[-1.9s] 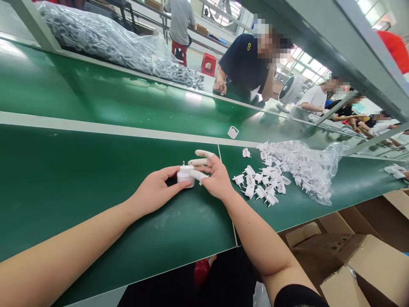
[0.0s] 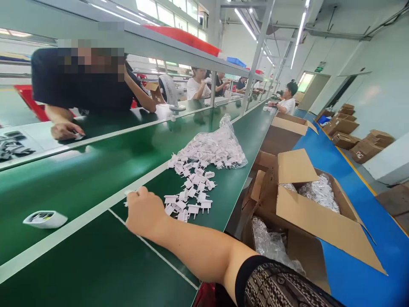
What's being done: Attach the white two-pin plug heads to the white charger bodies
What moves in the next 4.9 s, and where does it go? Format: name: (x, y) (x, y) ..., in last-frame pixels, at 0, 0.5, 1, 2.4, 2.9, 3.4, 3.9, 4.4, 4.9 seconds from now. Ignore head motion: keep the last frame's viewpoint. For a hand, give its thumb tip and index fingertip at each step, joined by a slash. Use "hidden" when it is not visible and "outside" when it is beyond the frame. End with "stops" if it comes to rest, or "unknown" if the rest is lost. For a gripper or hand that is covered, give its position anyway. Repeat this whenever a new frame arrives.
white charger body: (45, 220) (50, 284) outside outside outside outside outside stops
white two-pin plug head: hidden hidden (76, 257) outside outside outside outside outside outside

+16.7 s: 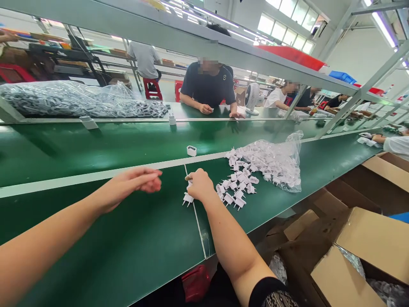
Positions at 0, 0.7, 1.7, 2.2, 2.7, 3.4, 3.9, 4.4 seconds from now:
white charger body: (192, 151) (156, 162) (141, 205) (138, 205) (128, 208) (114, 211) (110, 214) (88, 203)
white two-pin plug head: hidden (160, 196) (17, 209) (78, 197) outside outside outside outside
left hand: (162, 171)/(161, 171) (168, 163)/(159, 153) (158, 210)/(159, 205) (156, 209)/(161, 205) (156, 210)/(158, 208) (155, 209)/(157, 207) (156, 209)/(160, 204) (140, 194)/(152, 187)
right hand: (191, 190)/(186, 181) (171, 207)/(160, 201) (156, 199)/(150, 193) (160, 190)/(160, 177) (158, 200)/(151, 196) (157, 200)/(156, 202) (159, 199)/(155, 198) (157, 197)/(154, 181)

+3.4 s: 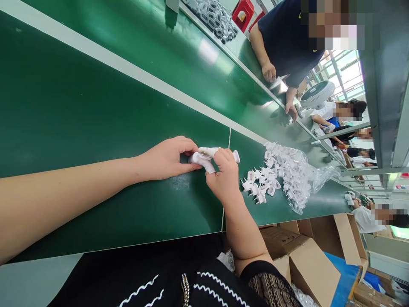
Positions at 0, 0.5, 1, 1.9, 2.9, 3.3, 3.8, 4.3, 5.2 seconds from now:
white charger body: (193, 159) (200, 175) hidden hidden (162, 29) (143, 24) hidden hidden hidden
white two-pin plug head: (197, 157) hidden hidden hidden (166, 18) (144, 5) hidden hidden hidden
white two-pin plug head: (236, 157) (236, 157) (236, 157) (236, 157) (224, 155) (223, 155) (214, 156) (213, 154) (213, 157)
left hand: (202, 166)/(197, 161) (203, 166)/(199, 159) (207, 147)/(202, 137) (205, 147)/(200, 154) (167, 51)/(156, 38) (159, 55)/(140, 24) (195, 144)/(191, 129) (202, 159)/(204, 145) (208, 154)/(201, 157)
right hand: (205, 157)/(200, 156) (205, 156)/(201, 152) (205, 153)/(209, 134) (199, 162)/(202, 140) (223, 155)/(218, 142) (219, 157)/(217, 144) (208, 154)/(206, 138) (209, 151)/(212, 147) (205, 156)/(208, 148)

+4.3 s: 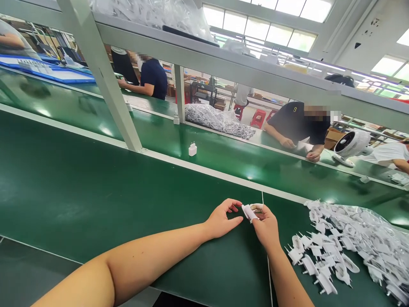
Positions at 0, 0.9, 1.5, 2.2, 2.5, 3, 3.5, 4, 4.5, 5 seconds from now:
left hand: (242, 219)/(242, 207) (244, 214)/(240, 217) stops

